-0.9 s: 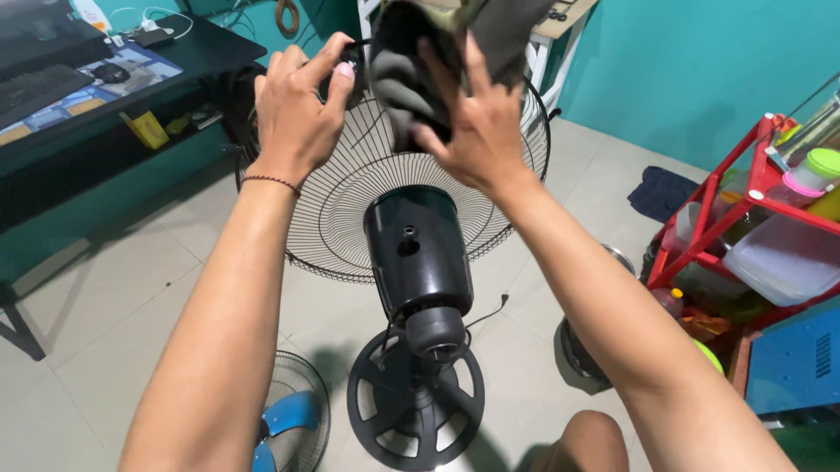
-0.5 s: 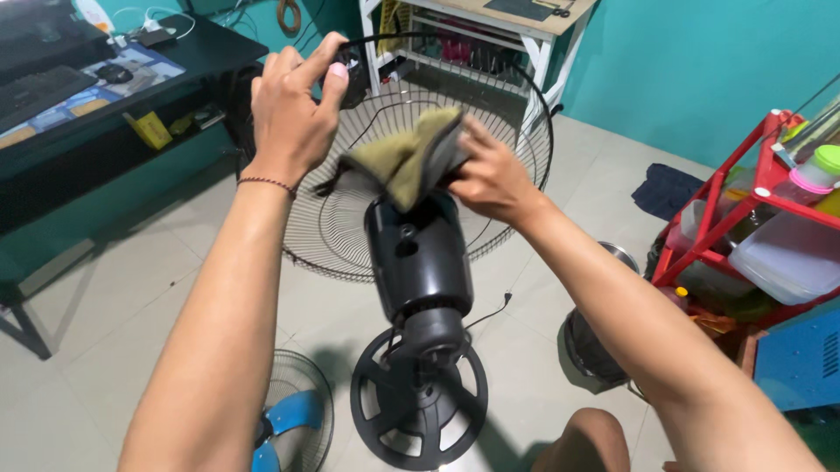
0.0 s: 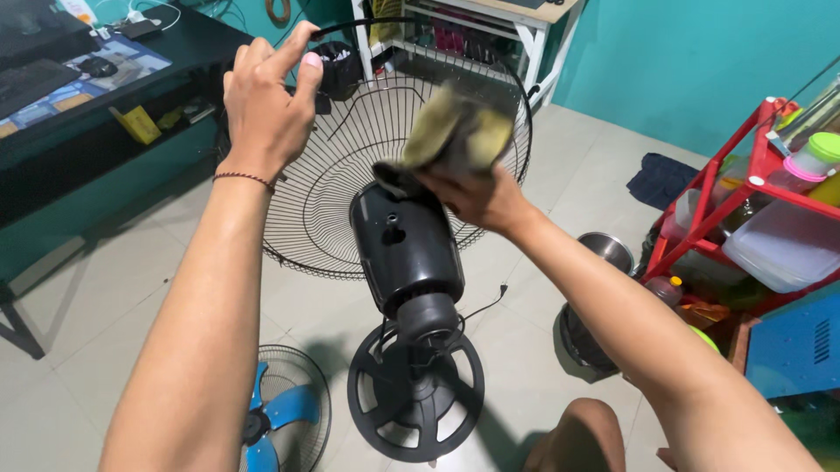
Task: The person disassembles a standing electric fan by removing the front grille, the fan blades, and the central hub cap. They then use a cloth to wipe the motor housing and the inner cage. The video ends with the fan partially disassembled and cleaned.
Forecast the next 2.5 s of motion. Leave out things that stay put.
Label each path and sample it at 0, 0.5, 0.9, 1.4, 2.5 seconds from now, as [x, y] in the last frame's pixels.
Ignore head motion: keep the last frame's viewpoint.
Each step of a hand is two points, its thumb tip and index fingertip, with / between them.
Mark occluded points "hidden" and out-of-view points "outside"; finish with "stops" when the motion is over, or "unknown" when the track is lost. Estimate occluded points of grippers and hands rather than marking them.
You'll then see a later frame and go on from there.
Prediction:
yellow and gray cleaning cloth: [453, 138] [482, 83] [478, 132] [469, 171] [459, 180]
left hand: [316, 64]/[314, 32] [314, 68]/[312, 35] [312, 69]/[310, 38] [306, 65]/[305, 31] [475, 67]/[461, 40]
right hand: [437, 176]/[417, 160] [427, 166]/[447, 114] [443, 179]/[467, 114] [458, 205]/[448, 192] [442, 210]/[440, 195]

